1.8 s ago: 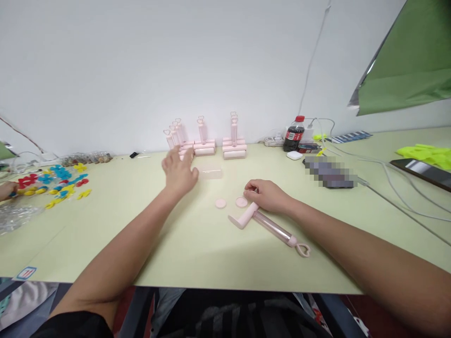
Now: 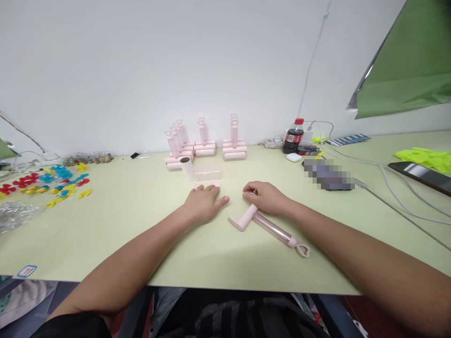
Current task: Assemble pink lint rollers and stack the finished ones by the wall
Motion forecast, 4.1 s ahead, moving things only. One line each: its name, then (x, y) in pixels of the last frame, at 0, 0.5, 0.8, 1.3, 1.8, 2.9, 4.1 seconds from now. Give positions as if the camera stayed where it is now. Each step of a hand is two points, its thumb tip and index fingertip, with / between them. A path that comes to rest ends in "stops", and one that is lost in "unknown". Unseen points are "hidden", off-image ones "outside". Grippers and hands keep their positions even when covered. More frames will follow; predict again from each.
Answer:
pink roller frame: (246, 217) (246, 217) (246, 217) (246, 217) (248, 216) (236, 208) (214, 176)
clear pink handle tube: (272, 228) (272, 228) (272, 228) (272, 228) (272, 228) hidden (203, 203)
left hand: (228, 197)/(220, 194) (229, 196)/(221, 194) (227, 195)/(222, 191) (224, 200)/(222, 190) (249, 214)/(238, 214) (240, 207)/(244, 207) (202, 176)/(202, 178)
right hand: (245, 194)/(245, 197) (245, 194)/(244, 196) (245, 194)/(245, 196) (245, 195)/(245, 196) (243, 194)/(244, 197) (241, 209)/(235, 211) (204, 206)/(204, 197)

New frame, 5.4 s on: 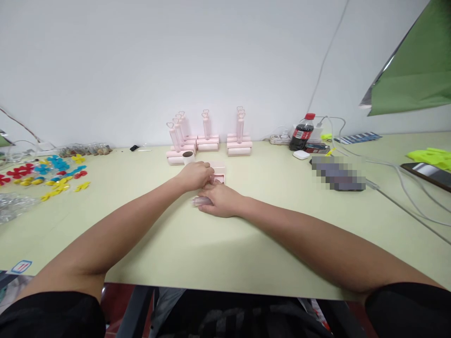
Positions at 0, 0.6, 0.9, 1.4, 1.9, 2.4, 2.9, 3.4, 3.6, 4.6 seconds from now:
clear pink handle tube: (203, 201) (204, 199) (205, 198) (208, 197) (215, 191) (214, 192) (210, 186) (177, 162) (175, 169) (190, 170)
pink heart-shaped handle cap: hidden hidden hidden hidden hidden hidden hidden (223, 176) (224, 168) (204, 161)
left hand: (207, 177)/(208, 179) (200, 185)/(198, 183) (201, 182)/(198, 178) (200, 183)/(199, 178) (200, 182)/(199, 173) (211, 189)/(203, 195) (201, 176)/(192, 193) (168, 152)/(167, 166) (178, 161)/(171, 169) (195, 178)/(191, 176)
right hand: (200, 208)/(200, 203) (202, 207)/(197, 194) (202, 206)/(202, 196) (209, 202)/(214, 199) (217, 195)/(221, 194) (211, 195)/(218, 195) (209, 193)/(222, 196) (216, 177)/(224, 181) (220, 168)/(226, 172) (208, 158)/(204, 149)

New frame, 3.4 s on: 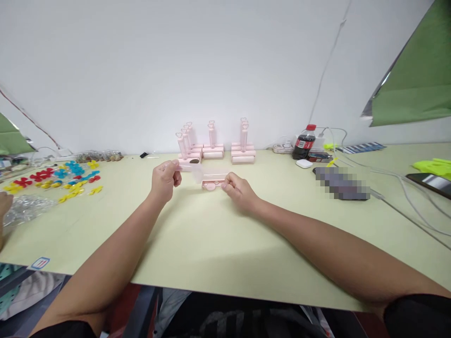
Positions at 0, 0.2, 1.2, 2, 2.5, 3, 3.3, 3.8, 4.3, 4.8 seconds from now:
clear pink handle tube: (186, 168) (183, 174) (196, 176) stops
pink heart-shaped handle cap: (228, 182) (228, 175) (210, 168) stops
pink roller frame: (243, 158) (243, 158) (243, 158) (243, 158) (243, 158) (243, 158) (243, 158) (245, 158) (241, 139) (267, 147)
clear pink handle tube: (245, 140) (245, 140) (245, 140) (245, 140) (245, 140) (245, 140) (245, 140) (253, 139) (259, 126) (278, 130)
pink heart-shaped handle cap: (245, 126) (245, 126) (245, 126) (245, 126) (245, 126) (245, 126) (245, 126) (257, 128) (268, 117) (287, 117)
clear plastic roller cover: hidden hidden hidden hidden hidden hidden hidden (239, 161) (238, 153) (247, 152)
left hand: (177, 159)/(175, 172) (185, 167)/(179, 175) (200, 184)/(197, 182) (199, 184)/(196, 183) (200, 184)/(198, 183) (200, 187)/(197, 183) (196, 184)/(192, 180) (190, 172)/(190, 173) (247, 151)/(234, 141) (256, 151)/(247, 137)
right hand: (221, 184)/(229, 187) (225, 175)/(230, 179) (214, 165)/(210, 157) (222, 194)/(233, 178) (219, 192)/(233, 179) (227, 199)/(236, 177) (233, 164)/(240, 148) (243, 157)/(245, 148) (249, 140)/(244, 131) (267, 146)/(264, 142)

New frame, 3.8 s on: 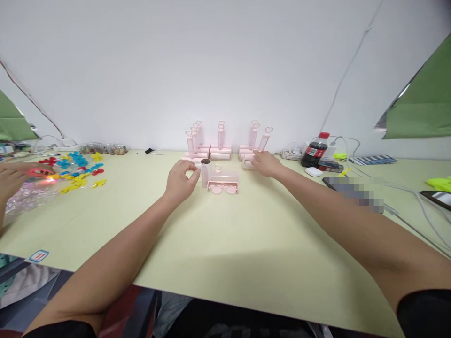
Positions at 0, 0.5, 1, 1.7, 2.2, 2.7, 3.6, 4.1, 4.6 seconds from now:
pink roller frame: (254, 161) (256, 142) (278, 152) (287, 149) (284, 151) (270, 198) (269, 205) (268, 208) (280, 218)
clear pink handle tube: (264, 143) (274, 130) (290, 136) (312, 128) hidden hidden hidden (287, 216) (304, 221)
pink heart-shaped handle cap: (268, 131) (285, 121) (301, 123) (329, 112) hidden hidden hidden (313, 225) (333, 232)
clear plastic roller cover: (247, 164) (251, 156) (262, 155) (266, 180) stops
white adhesive paper roll: hidden hidden hidden (282, 155) (267, 154) (251, 203) (256, 225) (247, 204) (246, 196)
round pink end cap: hidden hidden hidden hidden hidden hidden hidden (248, 199) (250, 187)
left hand: (197, 172)/(197, 173) (259, 155)/(245, 143) (268, 155)/(258, 141) (257, 188)/(263, 172) (281, 166)/(270, 156) (256, 217)/(255, 203) (259, 237)/(259, 219) (263, 213)/(251, 200) (254, 209)/(248, 192)
right hand: (251, 160)/(253, 151) (261, 144)/(256, 134) (277, 151)/(273, 146) (291, 147)/(291, 137) (281, 176)/(279, 152) (266, 208)/(263, 201) (268, 232)/(255, 238) (273, 192)/(266, 191) (273, 198)/(269, 198)

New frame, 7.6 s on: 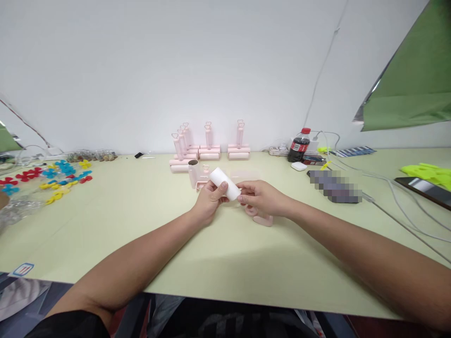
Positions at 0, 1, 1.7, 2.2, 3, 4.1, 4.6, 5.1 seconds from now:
pink roller frame: (265, 220) (265, 220) (265, 220) (265, 220) (269, 210) (269, 206) (249, 186) (251, 187)
clear pink handle tube: (291, 217) (291, 217) (291, 217) (291, 217) (280, 213) (283, 207) (272, 209) (242, 220)
white adhesive paper roll: (225, 184) (227, 184) (238, 191) (272, 168) (269, 171) stops
round pink end cap: (251, 211) (251, 211) (251, 211) (251, 211) (256, 203) hidden (254, 190) (254, 190)
left hand: (228, 181)/(227, 183) (233, 185)/(229, 181) (253, 201)/(246, 192) (244, 212)/(252, 210) (253, 204)/(257, 203) (276, 207)/(267, 205) (253, 186)/(248, 188) unknown
right hand: (237, 199)/(229, 195) (240, 194)/(232, 187) (237, 196)/(232, 178) (268, 159)/(270, 154) (280, 220)/(290, 219) (274, 219)/(267, 214) (267, 217)/(266, 213) (243, 225)/(241, 214)

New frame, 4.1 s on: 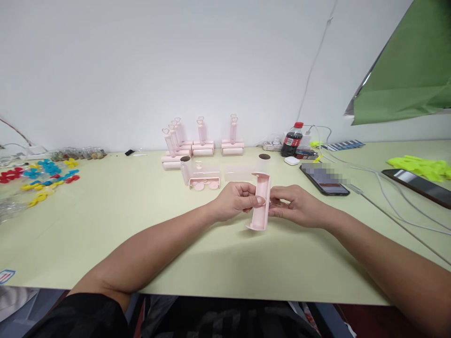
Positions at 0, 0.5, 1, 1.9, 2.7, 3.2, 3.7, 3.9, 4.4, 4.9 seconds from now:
pink roller frame: (261, 202) (242, 182) (244, 183) (247, 183) (239, 182) stops
clear pink handle tube: (276, 202) (265, 204) (235, 216) (231, 199) (234, 207) (219, 203) (217, 193) (217, 193) (221, 196) (222, 195)
pink heart-shaped handle cap: hidden hidden hidden hidden hidden (244, 213) (271, 173) (272, 176) (244, 164) (240, 163)
left hand: (269, 202)/(260, 200) (246, 182)/(242, 184) unknown
right hand: (267, 214)/(260, 209) (260, 212)/(260, 208) (237, 221)/(235, 210) (231, 204)/(232, 201) (230, 213)/(232, 210) (231, 219)/(238, 217) (265, 173)/(271, 174) (263, 179)/(268, 178) (244, 166)/(239, 162) (242, 164)/(238, 157)

